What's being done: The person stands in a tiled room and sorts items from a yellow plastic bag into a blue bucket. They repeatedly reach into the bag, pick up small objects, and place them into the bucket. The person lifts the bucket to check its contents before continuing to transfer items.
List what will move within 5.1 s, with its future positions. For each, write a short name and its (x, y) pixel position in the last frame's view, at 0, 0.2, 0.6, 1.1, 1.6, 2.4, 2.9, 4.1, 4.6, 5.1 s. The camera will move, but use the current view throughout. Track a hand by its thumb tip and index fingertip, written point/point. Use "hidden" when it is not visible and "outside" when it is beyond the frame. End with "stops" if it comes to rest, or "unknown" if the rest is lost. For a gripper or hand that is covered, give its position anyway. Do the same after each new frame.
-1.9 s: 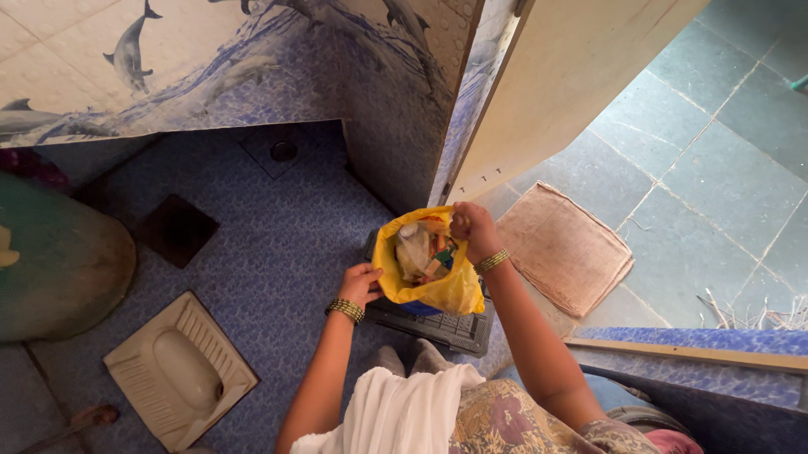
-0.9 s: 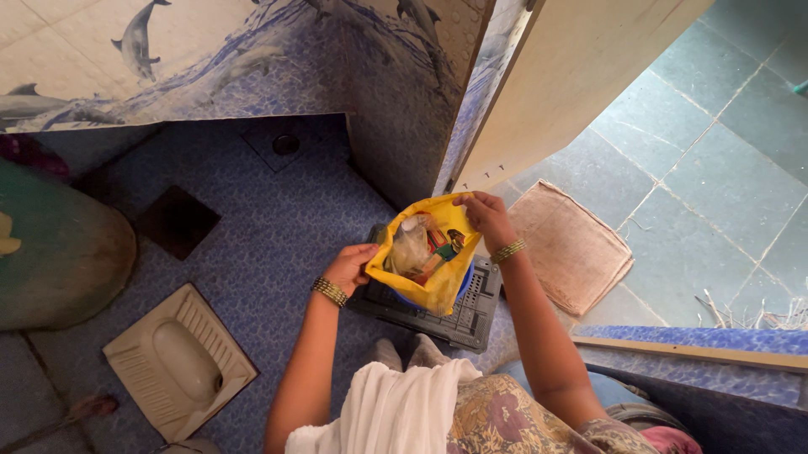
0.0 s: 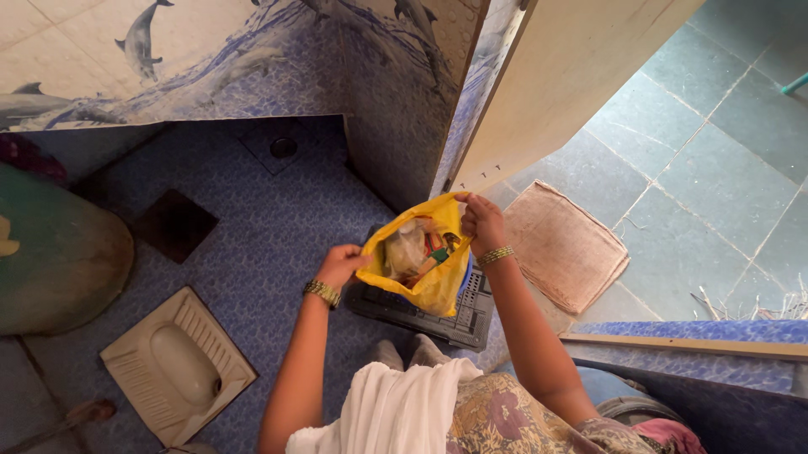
yellow plastic bag: (419, 255) (418, 255) (410, 263) (403, 258) (410, 250) (385, 252) (371, 272) (351, 292) (353, 294) (368, 283)
blue plastic bucket: (463, 272) (463, 272) (463, 272) (463, 272) (463, 272) (463, 272) (428, 265) (438, 242) (410, 214) (369, 156)
left hand: (370, 255)/(371, 257) (359, 255)/(361, 253) (399, 237)/(399, 234) (385, 245)/(348, 235) (399, 225)/(408, 223) (354, 220)/(358, 215) (331, 243)/(338, 235) (313, 267)/(314, 261) (321, 271)/(319, 266) (324, 258)/(327, 258)
right hand: (472, 195)/(460, 200) (464, 200)/(452, 205) (417, 221)/(412, 222) (408, 224)/(403, 224) (392, 247)/(393, 221) (465, 243)/(466, 245) (460, 281)/(475, 280) (481, 252)/(489, 258) (471, 209)/(471, 207) (437, 200)/(448, 205)

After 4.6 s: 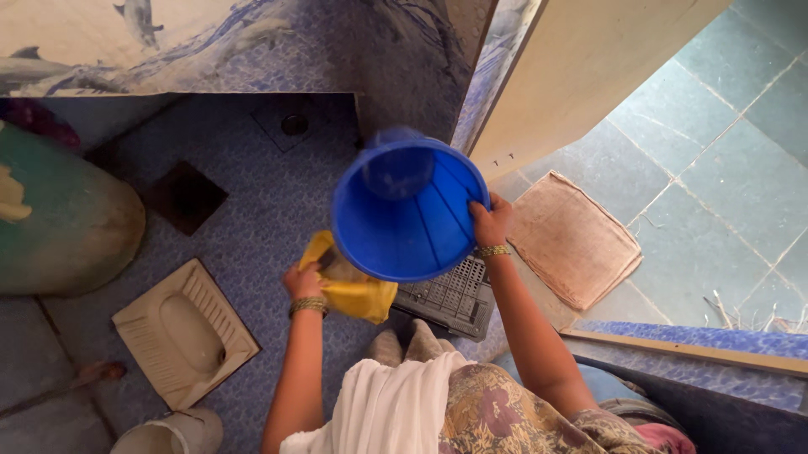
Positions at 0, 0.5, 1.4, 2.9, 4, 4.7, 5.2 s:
yellow plastic bag: (350, 284) (364, 275) hidden (353, 265) (354, 287) (430, 272) (507, 260)
blue plastic bucket: (409, 206) (337, 160) (337, 219) (451, 239) (415, 263) (408, 261) (408, 261)
left hand: (317, 260)/(315, 255) (321, 247)/(324, 247) (340, 220)/(346, 215) (315, 269)/(318, 267) (305, 279)/(315, 275) (395, 247)/(407, 241) (477, 239)/(484, 217)
right hand: (473, 202)/(473, 200) (432, 196)/(443, 201) (422, 301)/(426, 299) (482, 253)/(486, 253) (431, 286)/(433, 287) (496, 246)/(476, 245) (543, 245)/(549, 255)

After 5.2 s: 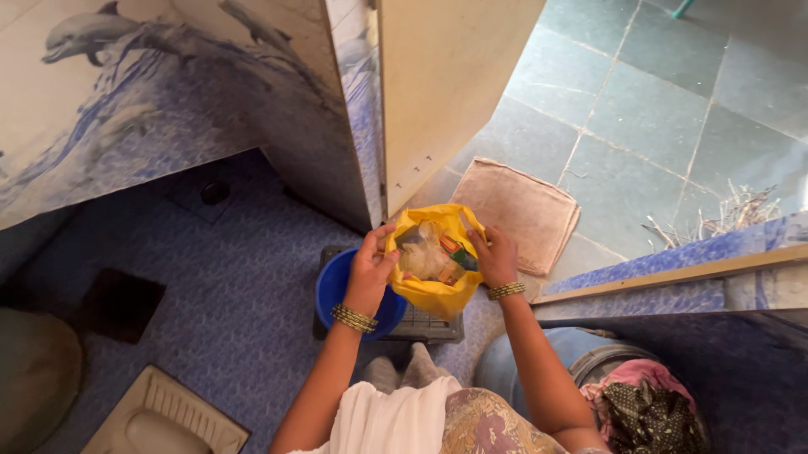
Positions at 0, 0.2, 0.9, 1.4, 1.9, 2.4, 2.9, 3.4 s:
yellow plastic bag: (436, 259) (452, 261) (448, 284) (439, 288) (429, 292) stops
left hand: (398, 250)/(399, 227) (417, 256)/(420, 239) (449, 264)/(451, 259) (410, 285)/(414, 284) (401, 284)/(405, 281) (402, 296)/(389, 275) (390, 290)/(380, 260) (319, 302)/(282, 232)
right hand: (471, 231)/(481, 238) (481, 235)/(487, 240) (451, 267)/(458, 269) (440, 283)/(444, 283) (439, 274)/(451, 276) (430, 282)/(442, 258) (407, 290)/(413, 255) (450, 254)/(456, 227)

